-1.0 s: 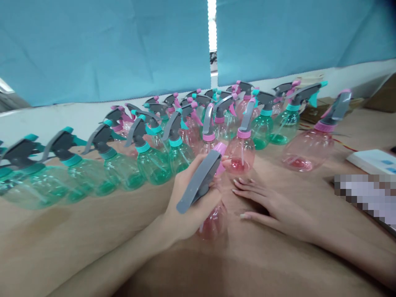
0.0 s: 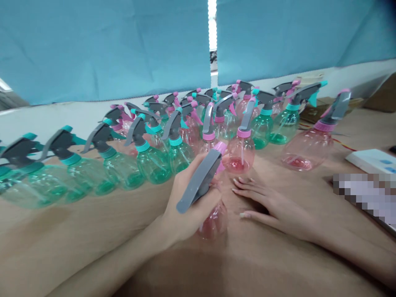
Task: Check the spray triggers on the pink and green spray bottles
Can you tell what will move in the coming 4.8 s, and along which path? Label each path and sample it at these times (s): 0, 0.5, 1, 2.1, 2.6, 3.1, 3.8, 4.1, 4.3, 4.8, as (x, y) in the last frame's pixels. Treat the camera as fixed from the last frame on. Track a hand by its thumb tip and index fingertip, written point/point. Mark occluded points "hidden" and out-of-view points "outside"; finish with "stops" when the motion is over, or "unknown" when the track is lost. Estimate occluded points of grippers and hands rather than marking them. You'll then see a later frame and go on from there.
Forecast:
pink spray bottle with grey head: (211, 199) (213, 205) (214, 206) (215, 209) (223, 217) (277, 209) (281, 146) (274, 139) (274, 138) (276, 136)
left hand: (214, 188)/(216, 178) (228, 191)/(229, 184) (225, 191)/(225, 192) (224, 189)/(228, 191) (245, 197)/(240, 167) (321, 230)/(274, 153) (248, 195)/(251, 187) (249, 194)/(251, 187) (248, 193)/(252, 186) (259, 193)/(261, 187)
right hand: (243, 216)/(232, 188) (243, 215)/(232, 188) (242, 216)/(232, 188) (245, 239)/(229, 196) (231, 261)/(216, 195) unknown

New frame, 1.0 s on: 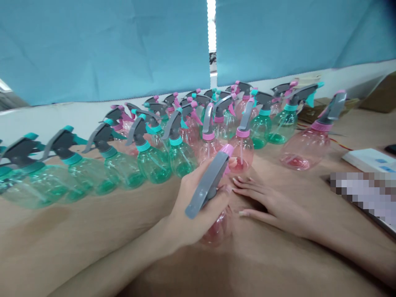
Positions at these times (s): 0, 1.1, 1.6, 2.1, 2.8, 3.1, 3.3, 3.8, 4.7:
pink spray bottle with grey head: (214, 204) (215, 207) (223, 214) (274, 206) (279, 146) (273, 139) (272, 138) (274, 136) (274, 136)
pink spray bottle with grey head: (312, 136) (312, 136) (312, 136) (312, 136) (312, 136) (312, 136) (312, 136) (312, 136) (327, 159)
left hand: (225, 189)/(224, 190) (224, 187)/(227, 189) (244, 194)/(239, 165) (316, 225)/(272, 152) (247, 193)/(250, 186) (248, 193)/(250, 186) (247, 192)/(251, 185) (258, 191)/(260, 186) (287, 205)/(286, 196)
right hand: (242, 214)/(231, 188) (244, 237)/(229, 195) (231, 257)/(215, 194) unknown

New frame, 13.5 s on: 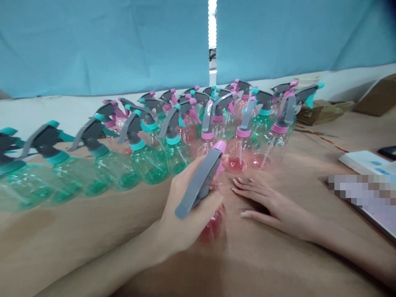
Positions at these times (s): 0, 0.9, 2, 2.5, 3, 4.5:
left hand: (215, 191)/(221, 186) (229, 196)/(227, 174) (221, 194)/(225, 168) unknown

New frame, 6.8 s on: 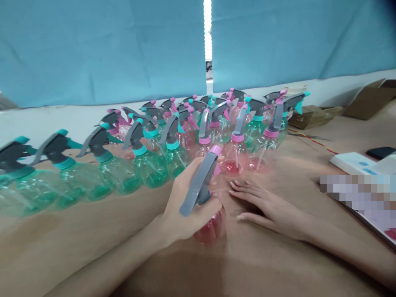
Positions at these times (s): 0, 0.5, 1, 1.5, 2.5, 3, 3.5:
pink spray bottle with grey head: hidden (312, 224) (367, 184) (324, 148) (304, 136) (305, 136) (306, 140)
right hand: (240, 218)/(228, 193) (287, 272)/(265, 202) (316, 215)/(300, 181) (305, 163)/(298, 143) (295, 147)/(295, 131) (296, 147)/(292, 128) (276, 251)/(258, 200)

